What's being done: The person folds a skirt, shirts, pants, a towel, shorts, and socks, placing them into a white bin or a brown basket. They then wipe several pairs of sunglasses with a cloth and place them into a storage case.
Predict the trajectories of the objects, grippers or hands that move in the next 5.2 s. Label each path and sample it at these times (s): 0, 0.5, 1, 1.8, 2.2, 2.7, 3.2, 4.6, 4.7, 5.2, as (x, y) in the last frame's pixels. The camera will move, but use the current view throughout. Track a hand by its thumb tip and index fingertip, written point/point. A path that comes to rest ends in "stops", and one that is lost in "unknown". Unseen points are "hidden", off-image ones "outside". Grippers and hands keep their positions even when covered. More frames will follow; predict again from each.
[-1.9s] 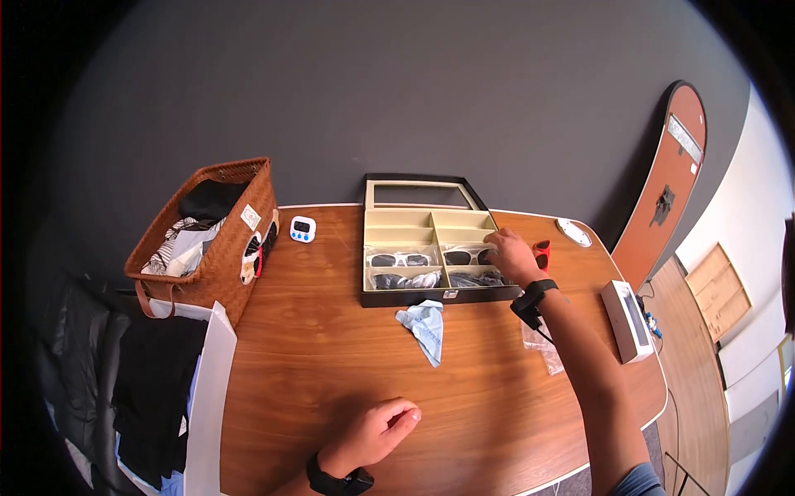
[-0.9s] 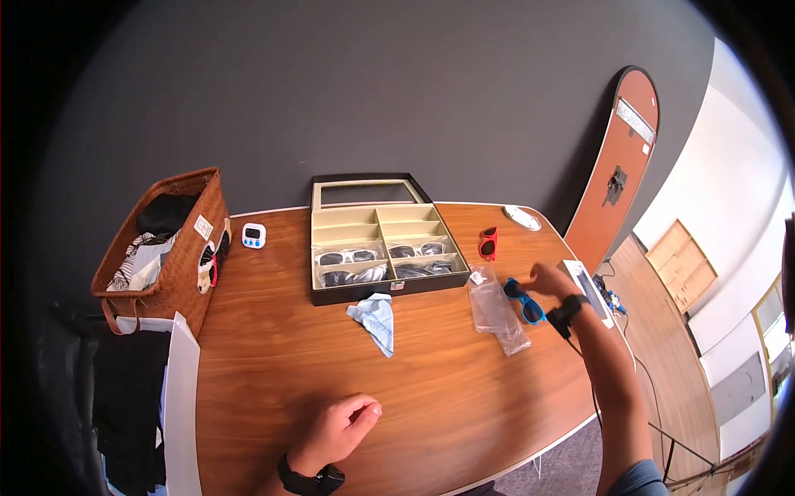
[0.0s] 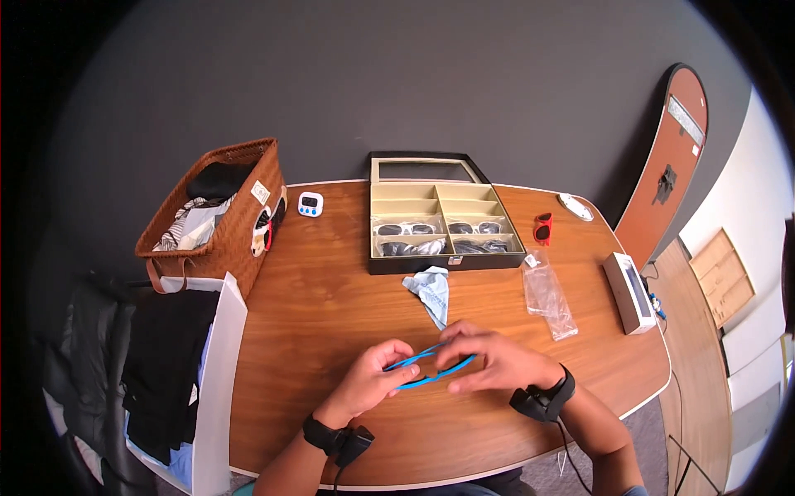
blue sunglasses: (430, 371) (401, 333) (397, 334) (389, 388) (391, 392) (386, 387) (417, 410) (405, 367) (408, 367) (419, 373)
light blue cleaning cloth: (430, 293) (438, 316) (381, 370) (450, 435) (440, 447) (428, 445) (408, 402) (447, 293) stops
left hand: (418, 367)/(418, 368) (385, 340)/(400, 336) (390, 345)/(404, 337) (380, 329)/(380, 332) (374, 326)/(372, 329) (364, 321)/(383, 326) (419, 358)/(422, 365) (370, 327)/(378, 323) (372, 328)/(378, 321) (419, 359)/(415, 356)
right hand: (454, 378)/(444, 360) (435, 315)/(429, 300) (408, 371)/(394, 359) (449, 434)/(408, 410) (438, 449)/(397, 431) (427, 442)/(398, 424) (413, 396)/(408, 380) (428, 393)/(434, 331) (429, 386)/(448, 321) (432, 373)/(441, 330)

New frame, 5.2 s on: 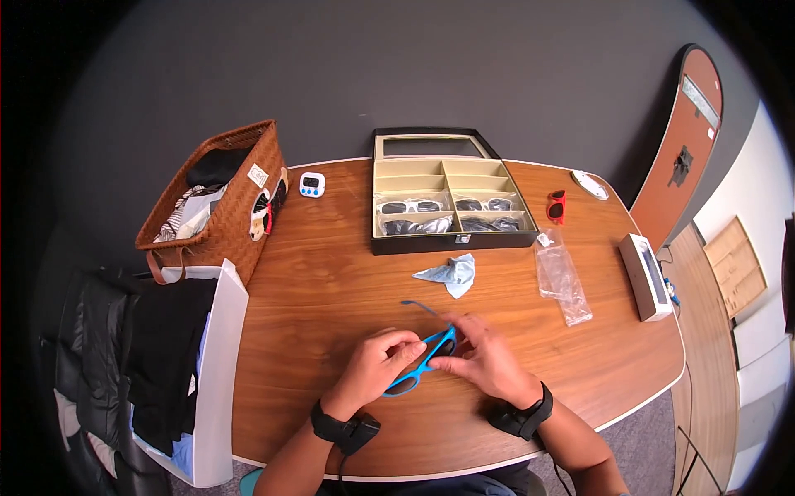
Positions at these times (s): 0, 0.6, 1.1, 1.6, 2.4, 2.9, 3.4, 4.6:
blue sunglasses: (421, 361) (421, 356) (424, 362) (551, 290) (476, 311) (455, 339) (452, 343) (457, 349)
clear plastic sleeve: (569, 295) (569, 295) (569, 295) (569, 295) (429, 352) (376, 338) (355, 344) (353, 348)
left hand: (422, 346)/(418, 342) (420, 373)/(417, 341) (429, 377)/(419, 347) (417, 346)/(412, 331) (389, 326)/(376, 293) (410, 388)/(401, 371) (399, 377)/(392, 373) (398, 351)/(398, 356)
right hand: (435, 361)/(445, 315) (441, 370)/(446, 337) (443, 376)/(440, 357) (562, 307)/(567, 291) (470, 364)/(462, 341) (458, 347)/(448, 329) (458, 355)/(445, 332) (463, 355)/(449, 337)

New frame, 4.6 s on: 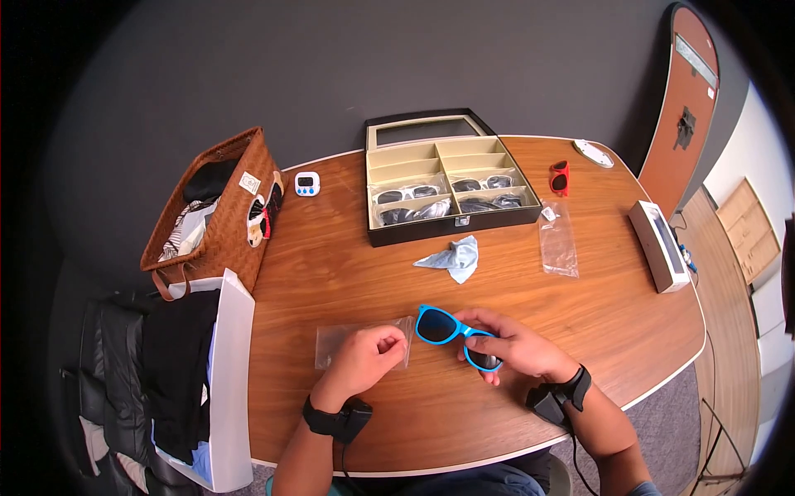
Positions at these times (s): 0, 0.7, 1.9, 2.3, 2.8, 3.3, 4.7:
blue sunglasses: (460, 337) (443, 348) (384, 340) (379, 338) (407, 365) (411, 379) (424, 373)
clear plastic sleeve: (356, 343) (382, 318) (413, 359) (417, 376) (410, 399) (416, 408) (427, 372)
left hand: (402, 344)/(403, 349) (415, 349)/(412, 348) (454, 404)/(452, 403) (364, 323)/(358, 306) (399, 337)/(392, 317) (410, 368)/(405, 332) (405, 339)/(402, 329)
right hand: (466, 344)/(452, 326) (450, 362)/(439, 335) (437, 365)/(419, 353) (440, 376)/(430, 338) (433, 379)/(425, 337) (431, 376)/(427, 336) (451, 332)/(442, 312)

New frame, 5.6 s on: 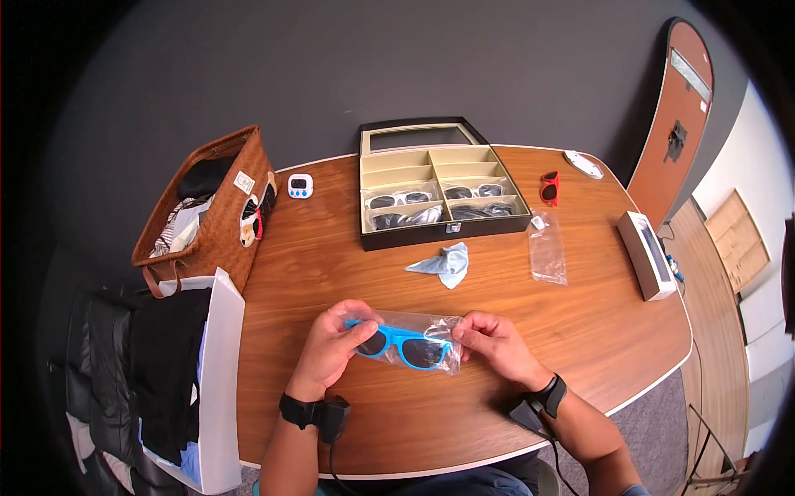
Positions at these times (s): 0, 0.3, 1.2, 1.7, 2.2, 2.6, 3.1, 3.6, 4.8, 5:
blue sunglasses: (396, 343) (396, 341) (391, 331) (398, 333) (389, 324) (392, 326) (396, 331) (397, 332) (406, 339) (413, 351)
clear plastic sleeve: (405, 341) (405, 338) (402, 326) (408, 328) (401, 317) (404, 318) (406, 322) (407, 325) (417, 336) (420, 352)
left hand: (372, 323)/(372, 313) (373, 321)/(369, 310) (364, 310)/(359, 305) (369, 313)/(366, 309) (358, 308)/(354, 301) (359, 311)/(354, 303) unknown
right hand: (458, 329)/(453, 338) (459, 320)/(455, 335) (451, 329)/(446, 341) (455, 328)/(455, 341) (451, 336)/(445, 345) (454, 332)/(451, 339) (456, 327)/(454, 336) (459, 324)/(455, 327) (463, 320)/(460, 313) (446, 369)/(435, 343)

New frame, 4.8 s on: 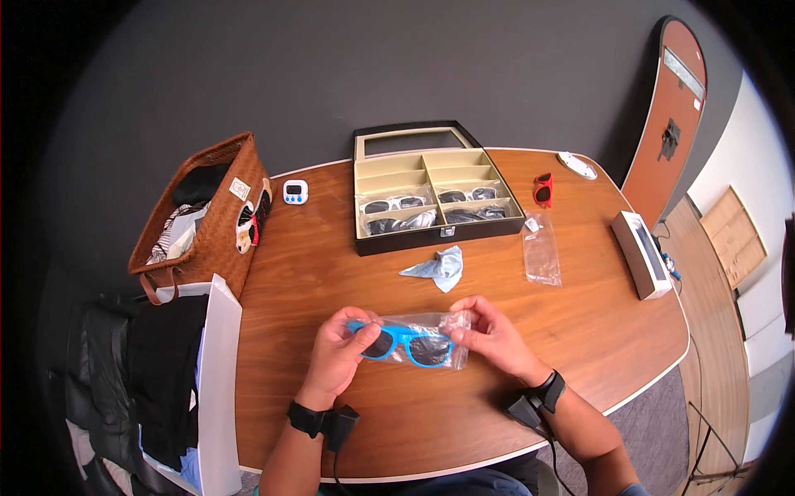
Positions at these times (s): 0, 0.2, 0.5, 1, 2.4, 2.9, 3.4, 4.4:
blue sunglasses: (401, 343) (409, 354) (402, 339) (382, 160) (389, 185) stops
light blue cleaning cloth: (440, 268) (440, 268) (440, 268) (440, 268) (440, 268) (440, 268) (440, 268) (419, 275)
clear plastic sleeve: (412, 340) (415, 355) (406, 340) (377, 159) (394, 180) stops
red sunglasses: (543, 190) (543, 190) (543, 190) (543, 190) hidden (556, 168) (413, 342) (403, 325)
left hand: (374, 328)/(370, 321) (392, 337)/(386, 332) (387, 331)/(380, 317) (388, 326)/(390, 321) (386, 324)/(393, 330) (383, 322)/(390, 330) (374, 321)/(396, 331) (388, 328)/(406, 321)
right hand: (457, 324)/(454, 317) (442, 372)/(431, 347) (421, 352)/(409, 332) (404, 163)/(394, 150) (498, 158)/(502, 142) (553, 184)/(552, 173) (437, 348)/(424, 317) (425, 298)/(418, 285)

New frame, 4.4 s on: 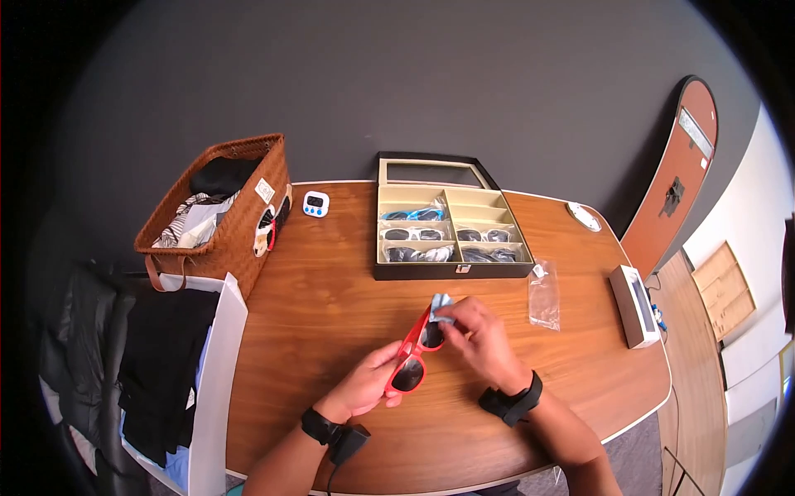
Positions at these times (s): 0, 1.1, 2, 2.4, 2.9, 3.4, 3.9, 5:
light blue cleaning cloth: (441, 308) (434, 389) (404, 389) (405, 399) (400, 418) (443, 309) (455, 294) (455, 294)
red sunglasses: (415, 352) (412, 387) (388, 416) (421, 420) (405, 404) (400, 392) (403, 373) (421, 393)
left hand: (404, 353)/(421, 349) (395, 358)/(398, 345) (402, 350)/(409, 357) (411, 356)/(420, 361) (390, 341)/(400, 347) (378, 334)/(387, 339) (367, 330)/(379, 332) (422, 411)/(418, 386)
right hand: (444, 330)/(439, 317) (455, 377)/(446, 377) (416, 402)/(410, 390) (413, 403)/(406, 389) (420, 424)/(407, 414) (454, 352)/(454, 328) (422, 399)/(417, 358) (441, 396)/(436, 376)

